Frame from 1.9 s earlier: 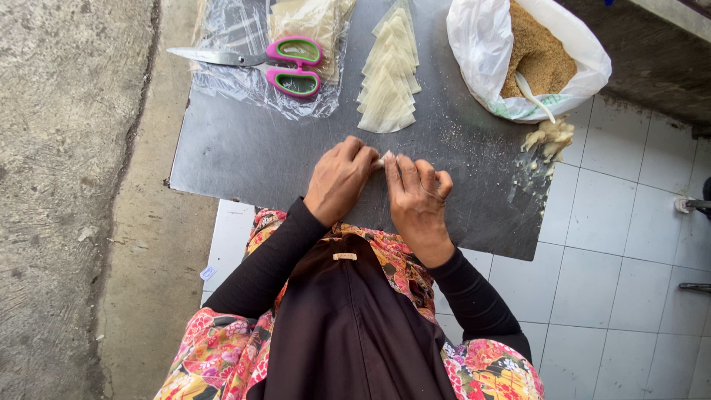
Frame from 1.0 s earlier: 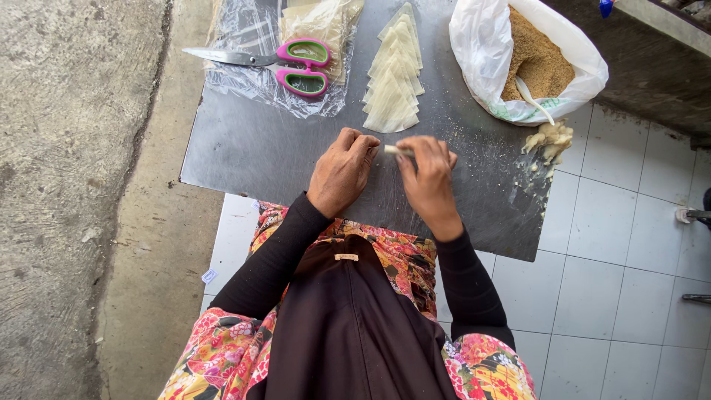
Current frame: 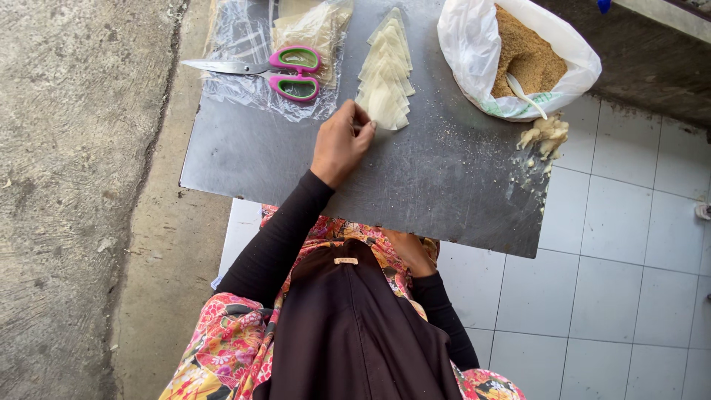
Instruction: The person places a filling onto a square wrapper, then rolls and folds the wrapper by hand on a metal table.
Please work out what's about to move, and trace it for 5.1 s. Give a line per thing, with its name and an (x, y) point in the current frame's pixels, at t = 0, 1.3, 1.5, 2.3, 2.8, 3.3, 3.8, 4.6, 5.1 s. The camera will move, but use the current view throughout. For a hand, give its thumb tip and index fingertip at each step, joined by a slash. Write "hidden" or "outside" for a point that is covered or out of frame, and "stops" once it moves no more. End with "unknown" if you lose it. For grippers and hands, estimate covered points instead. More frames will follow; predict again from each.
pale pastry wrapper: (379, 113) (381, 153) (379, 157) stops
white plastic spoon: (523, 94) (524, 93) (522, 91) (531, 82) (518, 88) (529, 88) (397, 159) (391, 157) (541, 94)
left hand: (372, 122)/(361, 119) (363, 160)/(357, 147) (361, 161)/(359, 150) (362, 164)/(358, 152) (362, 164)/(358, 154) (358, 163)/(356, 156) stops
right hand: (383, 224)/(379, 221) (530, 113)/(541, 105) (540, 102)/(556, 103) (536, 101)/(545, 95) (529, 101)/(531, 101) (540, 105)/(536, 104) (420, 169)/(415, 164) (412, 171)/(408, 164) (552, 112)/(555, 107)

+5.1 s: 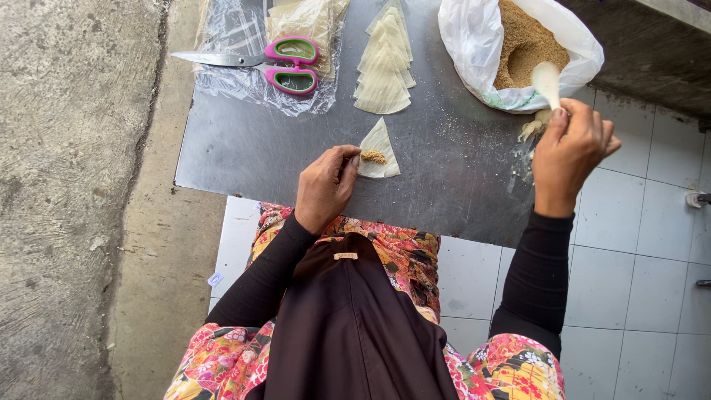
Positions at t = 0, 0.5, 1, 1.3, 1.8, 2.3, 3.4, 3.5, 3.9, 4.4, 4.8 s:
white plastic spoon: (550, 90) (524, 85) stops
left hand: (357, 159)/(356, 150) (364, 162)/(361, 150) (365, 165)/(362, 153) (365, 166)/(364, 154) (365, 167)/(364, 154) (367, 168)/(366, 153) (367, 167)/(369, 151) (367, 167)/(368, 152) (368, 179)/(368, 160) (369, 175)/(370, 158) (364, 173)/(370, 157)
right hand: (560, 109)/(562, 104) (415, 183)/(421, 164) (396, 174)/(399, 165) (391, 175)/(398, 163) (395, 174)/(399, 162) (394, 173)/(395, 163) (381, 167)/(386, 153) (381, 169)/(384, 158) (381, 182)/(379, 164) (382, 179)/(379, 163) (380, 172)/(380, 159)

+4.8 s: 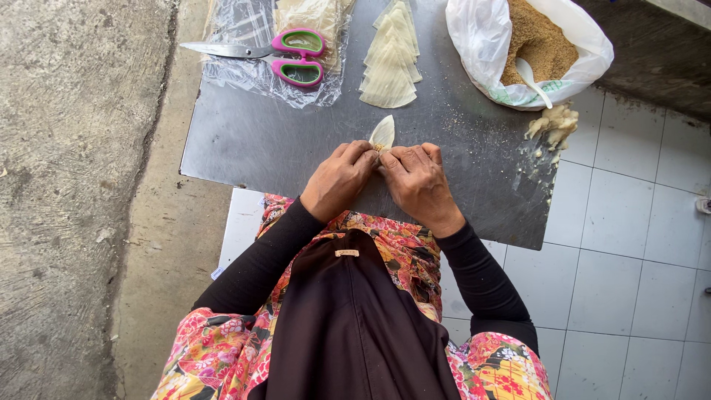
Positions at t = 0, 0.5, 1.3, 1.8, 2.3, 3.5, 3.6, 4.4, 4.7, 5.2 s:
pale pastry wrapper: (382, 141) (381, 140) (383, 132) (384, 136) (381, 137) (385, 130) (386, 130) (385, 131) (385, 126) (386, 123)
left hand: (368, 170)/(374, 154) (367, 167)/(373, 152) (372, 143)/(376, 130) (374, 152)/(371, 141) (370, 148)/(367, 141) (374, 139)/(370, 129) (376, 142)/(370, 131) (377, 136)/(372, 127) (376, 126)/(374, 118) (375, 126)/(373, 120)
right hand: (383, 169)/(383, 155) (387, 161)/(383, 150) (389, 146)/(389, 134) (382, 154)/(383, 147) (380, 156)/(383, 147) (382, 144)/(384, 136) (385, 142)/(386, 134) (388, 142)/(388, 130) (390, 132)/(390, 124) (389, 131)/(388, 120)

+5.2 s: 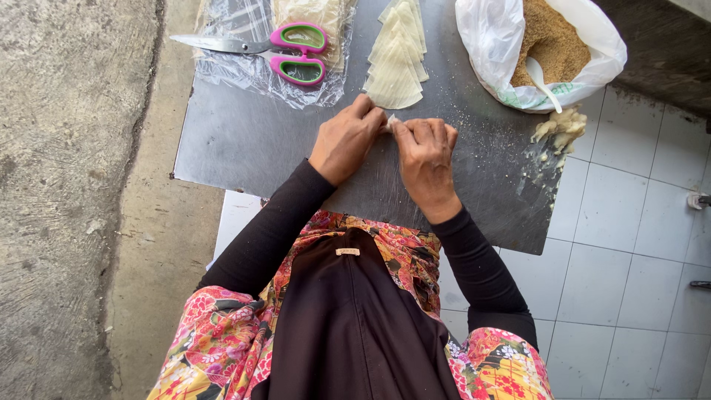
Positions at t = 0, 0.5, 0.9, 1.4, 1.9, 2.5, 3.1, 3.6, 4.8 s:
pale pastry wrapper: (391, 126) (387, 139) (388, 136) (387, 188) hidden hidden hidden hidden hidden
pale pastry wrapper: (393, 89) (393, 89) (393, 89) (393, 89) (393, 89) (399, 84) (420, 151) (406, 153) (404, 155)
left hand: (381, 128)/(378, 122) (370, 144)/(377, 125) (366, 141)/(376, 121) (368, 137)/(368, 120) (374, 104)/(358, 95) (384, 100)/(367, 94) (401, 161)/(396, 156) (383, 154)/(376, 141) (377, 154)/(375, 147)
right hand: (394, 133)/(394, 122) (404, 149)/(395, 118) (411, 143)/(406, 120) (394, 197)/(395, 186) (397, 209)/(392, 208) (419, 273)/(407, 252) (557, 108)/(571, 99) (566, 100)/(569, 95) (570, 106)/(568, 106)

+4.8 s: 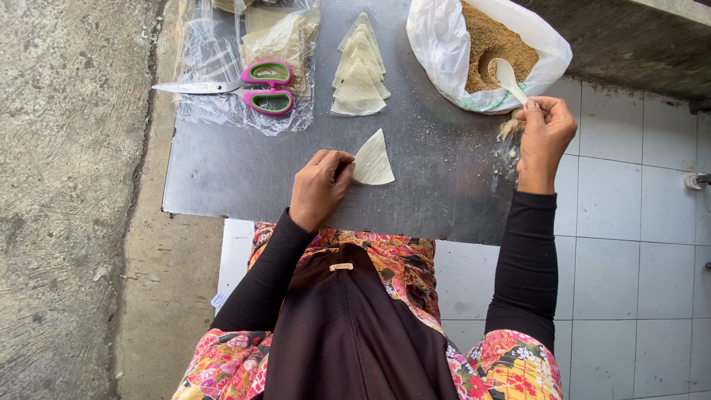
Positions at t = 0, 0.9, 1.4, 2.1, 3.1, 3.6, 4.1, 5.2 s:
white plastic spoon: (512, 84) (385, 169) (489, 109) (512, 77) (388, 164) (410, 152) (515, 77) (495, 78)
left hand: (350, 165)/(348, 158) (347, 166)/(346, 158) (346, 165)/(345, 157) (346, 165)/(345, 158) (347, 167)/(345, 159) (346, 165)/(344, 157) (347, 167)/(346, 157) (363, 176)/(363, 162)
right hand: (530, 100)/(529, 100) (412, 180)/(409, 180) (515, 138)/(512, 137) (535, 91)/(535, 91) (415, 178)/(416, 172) (441, 166)/(444, 164) (543, 91)/(553, 79) (380, 176)/(381, 169)

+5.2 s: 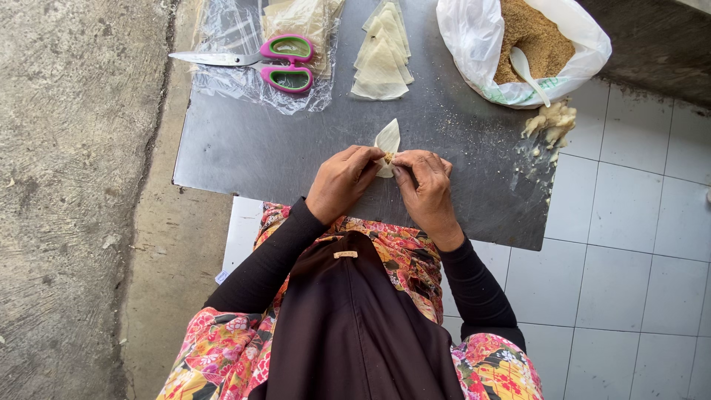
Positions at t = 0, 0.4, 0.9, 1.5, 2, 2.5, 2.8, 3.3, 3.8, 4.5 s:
pale pastry wrapper: (387, 150) (387, 149) (386, 146) (387, 145) (386, 141) (387, 140) (386, 138) (387, 137) (386, 135) (386, 131)
left hand: (377, 167)/(378, 153) (379, 166)/(379, 151) (380, 179)/(380, 165) (380, 180)/(381, 164) (377, 157)/(377, 145) (376, 151)/(374, 143) (379, 161)/(375, 150) (376, 152)/(371, 142) (377, 146)/(372, 139) (377, 138)/(372, 132)
right hand: (395, 168)/(396, 161) (388, 168)/(391, 159) (390, 178)/(387, 163) (390, 171)/(390, 162) (392, 156)/(394, 147) (390, 155)/(390, 147) (387, 158)/(386, 150) (385, 157)/(388, 148) (386, 152)/(388, 142) (388, 140)/(389, 132)

